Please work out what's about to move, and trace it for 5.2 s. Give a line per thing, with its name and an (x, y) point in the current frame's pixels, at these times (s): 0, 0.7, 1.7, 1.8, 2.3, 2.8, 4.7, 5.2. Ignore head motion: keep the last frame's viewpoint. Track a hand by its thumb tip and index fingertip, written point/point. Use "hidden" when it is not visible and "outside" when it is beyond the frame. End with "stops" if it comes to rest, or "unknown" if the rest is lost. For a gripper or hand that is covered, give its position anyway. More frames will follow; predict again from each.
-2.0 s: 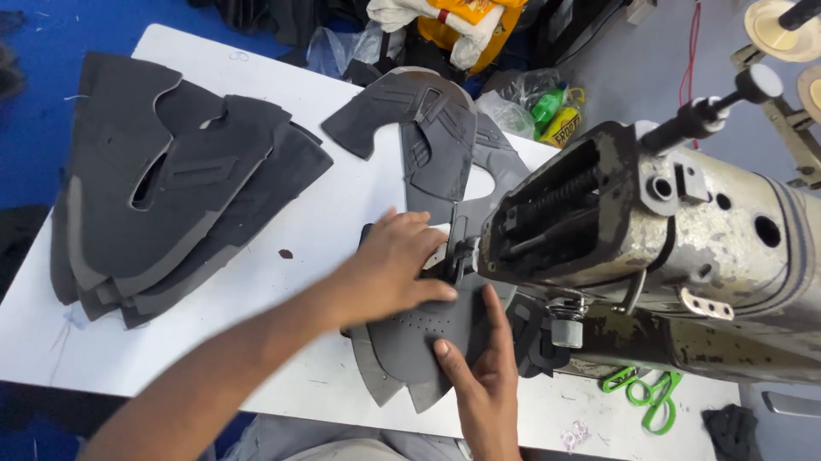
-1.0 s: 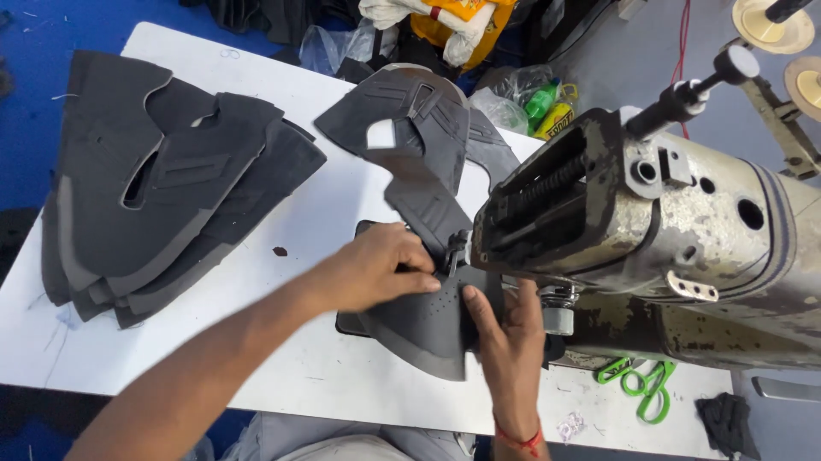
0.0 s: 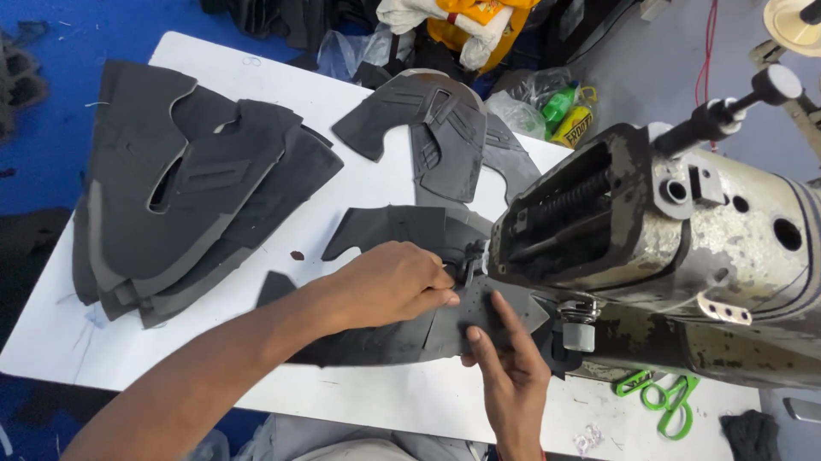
dark grey shoe upper: (423, 288) (422, 279) (440, 260) (439, 253) (441, 225) (443, 221) (369, 246) (369, 246)
dark grey shoe upper: (177, 183) (177, 183) (177, 183) (177, 183) (177, 183) (177, 183) (190, 192) (97, 368)
left hand: (453, 305)/(437, 299) (455, 293)/(443, 297) (450, 318)/(459, 265) (453, 310)/(458, 260) (461, 272)/(466, 232) (458, 270)/(458, 239) (189, 187)/(119, 164) (160, 268)/(122, 226)
right hand: (474, 334)/(496, 298) (484, 350)/(499, 313) (501, 334)/(512, 296) (503, 323)/(514, 289) (524, 291)/(516, 271) (527, 281)/(526, 263) unknown

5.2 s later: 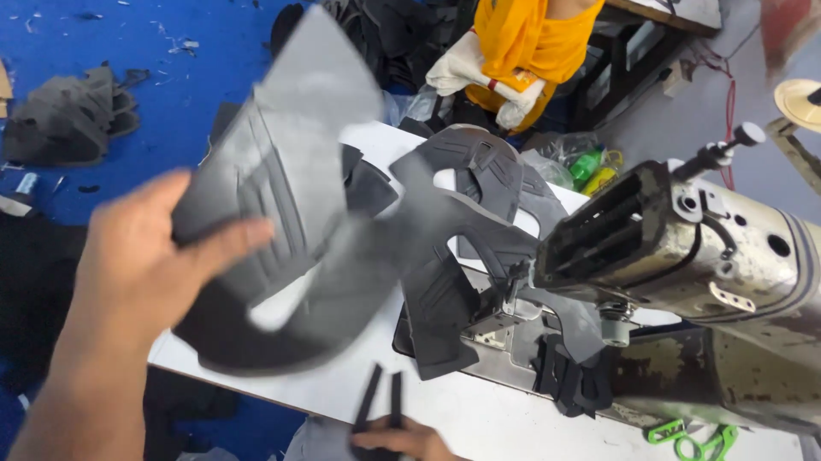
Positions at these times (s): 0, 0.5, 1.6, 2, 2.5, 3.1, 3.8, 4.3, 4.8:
dark grey shoe upper: (289, 243) (521, 393) (489, 306) (487, 320) (483, 321) (482, 322) (486, 312) (486, 302) (475, 295)
black U-shaped eyelet strip: (381, 412) hidden (662, 408) (516, 375) (502, 350) (499, 351) (500, 340) (494, 323) (496, 316)
left hand: (268, 230)/(239, 200) (436, 399)/(450, 359) (465, 369)/(486, 350) (462, 355)/(469, 348) (470, 375)/(473, 354) (473, 372)/(471, 353) (474, 362)/(472, 345) (469, 361)/(474, 343) (468, 353)/(476, 338)
right hand: (377, 453)/(366, 439) (555, 429)/(569, 405) (624, 412)/(632, 398) (507, 407)/(505, 375) (491, 392)/(485, 353) (512, 397)/(526, 389) (550, 376)/(561, 373) (483, 335)/(484, 321) (481, 332)/(483, 313)

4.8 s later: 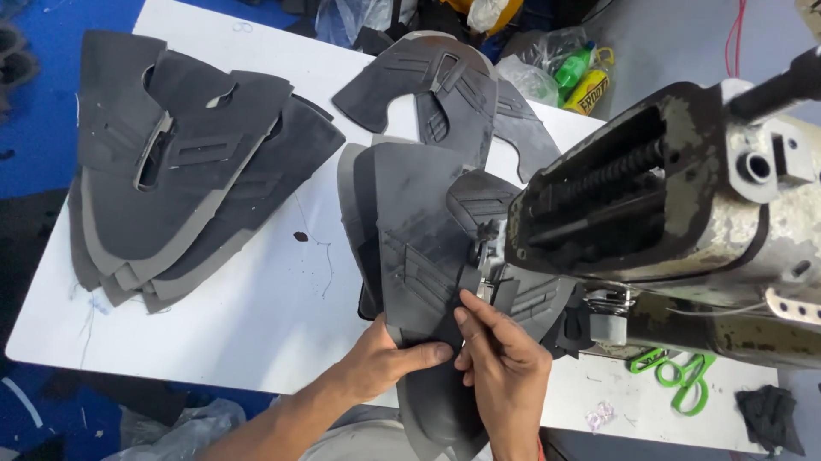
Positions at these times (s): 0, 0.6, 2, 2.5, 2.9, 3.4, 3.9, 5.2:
dark grey shoe upper: (449, 292) (452, 291) (452, 296) (455, 294) (464, 269) (464, 255) (478, 249) (464, 265)
black U-shaped eyelet strip: (480, 301) (486, 291) (474, 308) (472, 303) (477, 266) (480, 252) (488, 244) (482, 261)
left hand: (446, 352)/(456, 330) (459, 340)/(464, 322) (458, 335)/(464, 303) (461, 325)/(462, 288) (473, 293)/(475, 268) (465, 291)/(424, 240) (475, 260)/(471, 201) (462, 294)/(462, 284)
right hand: (463, 320)/(464, 295) (473, 294)/(491, 302) (517, 312)/(508, 285) (503, 320)/(478, 282) (486, 313)/(500, 288) (498, 306)/(500, 282) (496, 296)/(505, 281) (496, 304)/(492, 278)

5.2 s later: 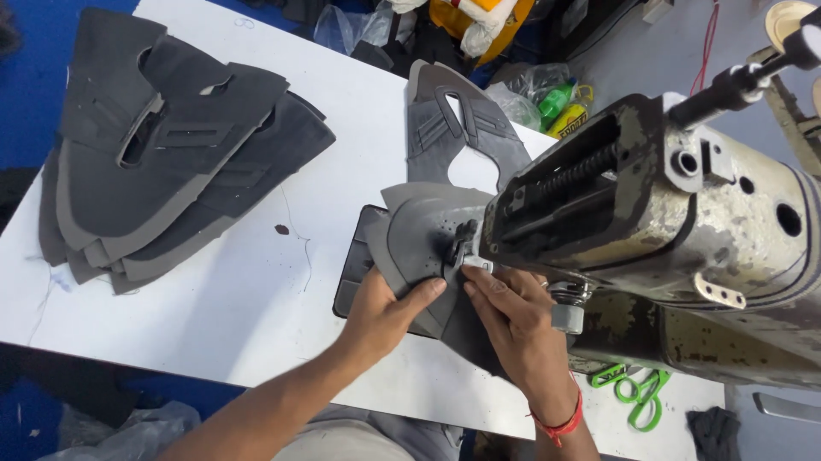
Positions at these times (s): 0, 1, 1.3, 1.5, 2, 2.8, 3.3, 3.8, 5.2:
dark grey shoe upper: (443, 256) (420, 295) (419, 293) (421, 288) (433, 268) (430, 286) (417, 307) (421, 303) (434, 292)
black U-shaped eyelet strip: (459, 254) (449, 282) (450, 276) (448, 269) (460, 243) (406, 255) (418, 276) (420, 313) (439, 286)
left hand: (439, 283)/(439, 275) (449, 285)/(441, 229) (445, 283)/(442, 222) (445, 275)/(442, 214) (445, 253)/(444, 186) (398, 430)/(415, 405) (448, 275)/(431, 263) (453, 270)/(432, 267) (453, 270)/(443, 221)
right hand: (469, 292)/(467, 268) (458, 305)/(461, 278) (448, 314)/(460, 285) (448, 304)/(459, 277) (455, 294)/(463, 274) (519, 338)/(561, 311) (518, 318)/(564, 301) (462, 324)/(497, 280) (436, 335)/(483, 283)

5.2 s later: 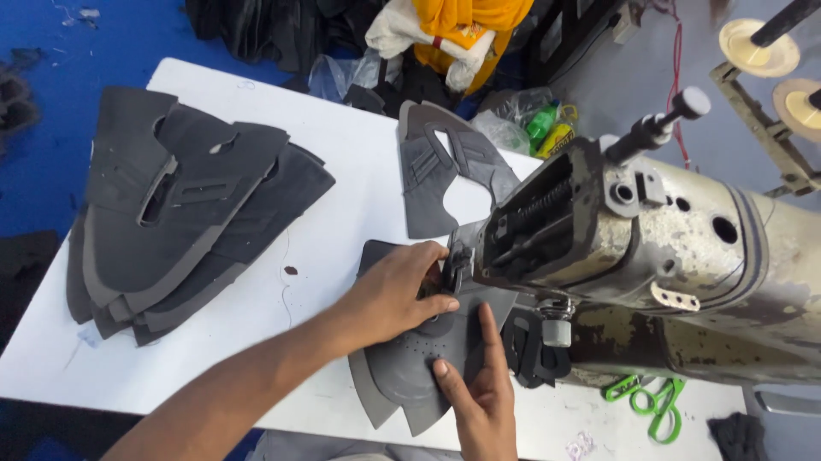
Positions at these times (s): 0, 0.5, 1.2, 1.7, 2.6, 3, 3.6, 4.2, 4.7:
dark grey shoe upper: (434, 320) (426, 313) (431, 292) (421, 289) (398, 297) (426, 293) (431, 286) (432, 254) (432, 244)
black U-shaped eyelet strip: (439, 314) (432, 304) (438, 279) (421, 274) (429, 263) (423, 278) (432, 283) (436, 245) (434, 237)
left hand: (449, 297)/(437, 251) (436, 316)/(403, 317) (440, 299)/(425, 302) (445, 300)/(432, 297) (443, 288)/(419, 288) (438, 310)/(435, 291) (433, 337)/(443, 287) (441, 292)/(448, 251) (441, 284)/(446, 256)
right hand: (439, 363)/(482, 306) (437, 354)/(481, 300) (464, 310)/(480, 282) (499, 292)/(491, 272) (479, 307)/(487, 277) (452, 392)/(475, 342) (482, 362)/(495, 318) (495, 302)/(501, 295) (493, 290)/(492, 275)

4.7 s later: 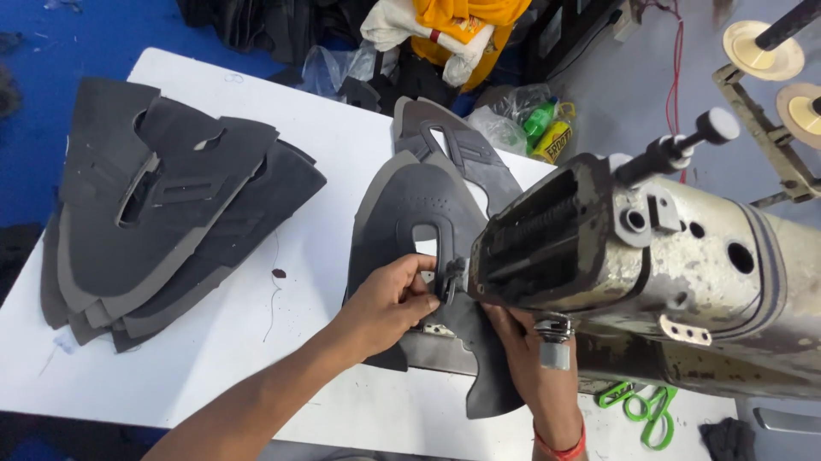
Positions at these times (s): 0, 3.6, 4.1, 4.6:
dark grey shoe upper: (154, 192) (139, 199) (295, 435) (442, 385)
left hand: (438, 302)/(444, 271) (172, 200)/(120, 186) outside/(206, 441) (393, 373)/(402, 346)

